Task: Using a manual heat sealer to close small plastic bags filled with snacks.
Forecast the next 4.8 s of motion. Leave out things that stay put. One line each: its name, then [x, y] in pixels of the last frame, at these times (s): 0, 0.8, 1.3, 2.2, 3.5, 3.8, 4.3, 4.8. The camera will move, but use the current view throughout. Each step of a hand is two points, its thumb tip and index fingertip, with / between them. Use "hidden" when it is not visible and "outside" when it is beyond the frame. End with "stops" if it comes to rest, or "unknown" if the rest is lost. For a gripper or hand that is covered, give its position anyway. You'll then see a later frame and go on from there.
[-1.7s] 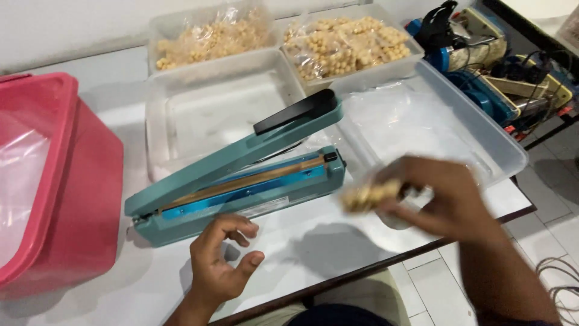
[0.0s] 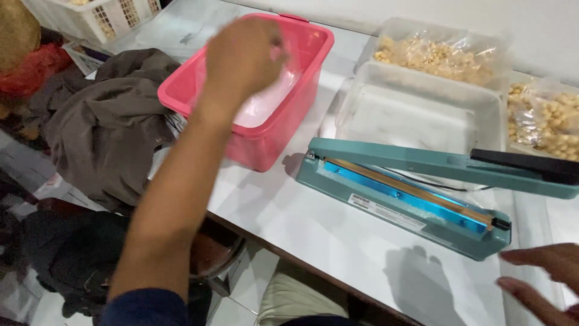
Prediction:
empty clear plastic bag: hidden [218, 53] [344, 151] [412, 195] [398, 228] stops
left hand: [274, 51]/[278, 52] [203, 44]/[200, 54] [367, 137]/[332, 81] [373, 204]/[376, 197] [378, 200]/[393, 207] [388, 216]/[394, 219] [373, 199]/[389, 208] [365, 193]/[382, 204]
right hand: [505, 285]/[505, 258] [409, 261]/[404, 246] [421, 269]/[439, 207] [447, 249]/[442, 240] [409, 230]/[421, 211] [400, 223]/[415, 208] [447, 220]/[444, 217] [436, 232]/[438, 224]

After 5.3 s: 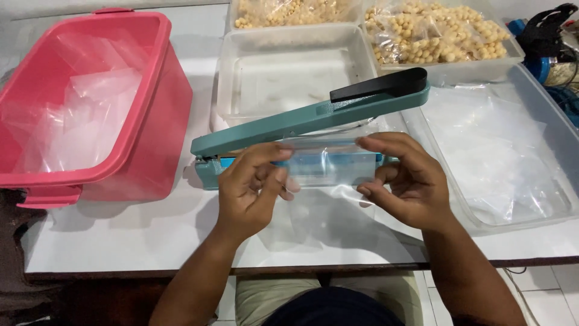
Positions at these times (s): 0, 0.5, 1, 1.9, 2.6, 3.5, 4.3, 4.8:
empty clear plastic bag: [327, 181] [321, 184] [302, 203] [295, 203] [292, 197] [295, 190] stops
left hand: [281, 169]/[286, 156] [294, 185]/[288, 144] [280, 234]/[269, 167] [271, 230]/[263, 173] [267, 226]/[261, 177] [270, 213]/[264, 163] [275, 214]/[272, 161] [283, 213]/[273, 160]
right hand: [363, 186]/[366, 142] [355, 197]/[357, 141] [336, 225]/[333, 161] [330, 226]/[327, 161] [323, 227]/[316, 165] [325, 210]/[323, 160] [330, 211]/[323, 154] [321, 192]/[321, 156]

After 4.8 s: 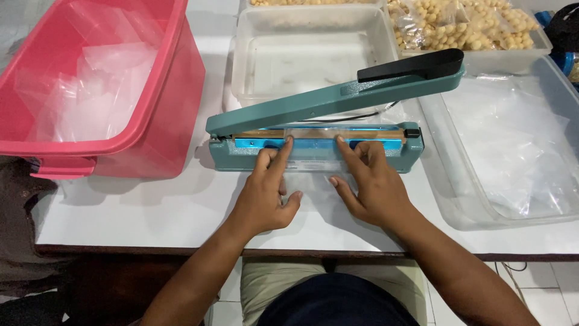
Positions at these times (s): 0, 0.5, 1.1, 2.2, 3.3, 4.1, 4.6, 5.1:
empty clear plastic bag: [315, 172] [315, 172] [314, 174] [304, 193] [317, 192] [312, 171] [309, 166] [306, 166]
left hand: [297, 195]/[290, 142] [304, 185]/[292, 171] [284, 180]/[288, 163] [294, 192]/[289, 184] [303, 192]/[267, 158] [289, 166]/[292, 149] [281, 166]/[283, 152] [276, 164]/[278, 143]
right hand: [336, 176]/[339, 140] [337, 169]/[339, 140] [336, 171]/[336, 140] [324, 182]/[315, 175] [334, 175]/[340, 170] [334, 165]/[334, 150] [334, 167]/[337, 140] [329, 167]/[332, 140]

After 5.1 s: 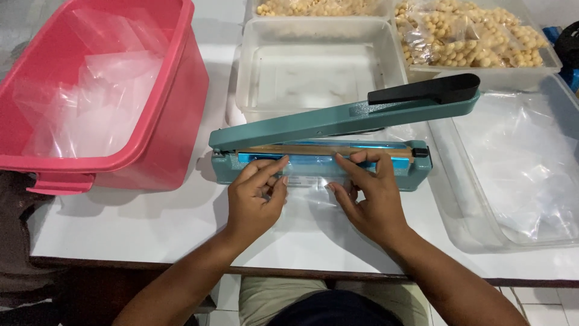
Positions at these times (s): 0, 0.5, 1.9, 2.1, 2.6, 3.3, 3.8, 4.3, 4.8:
empty clear plastic bag: [312, 183] [312, 182] [320, 183] stops
left hand: [281, 180]/[284, 159] [288, 181]/[287, 156] [324, 211]/[316, 172] [333, 216]/[317, 167] [335, 214]/[315, 161] [323, 203]/[314, 160] [340, 220]/[324, 178] [342, 225]/[317, 174] [341, 225]/[315, 173]
right hand: [336, 184]/[339, 156] [333, 183]/[341, 157] [331, 189]/[339, 159] [331, 189]/[339, 158] [332, 191]/[339, 162] [338, 188]/[334, 167] stops

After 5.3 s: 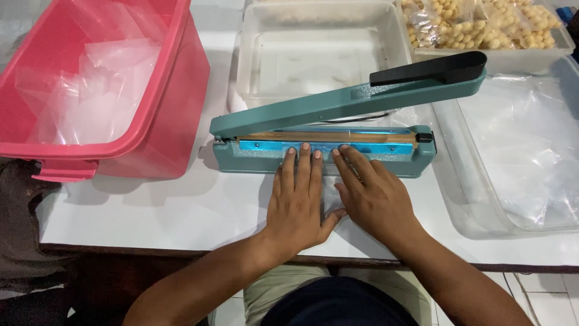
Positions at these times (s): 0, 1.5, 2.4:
right hand: [340, 181]/[333, 155] [361, 175]/[343, 160] [358, 178]/[341, 160]

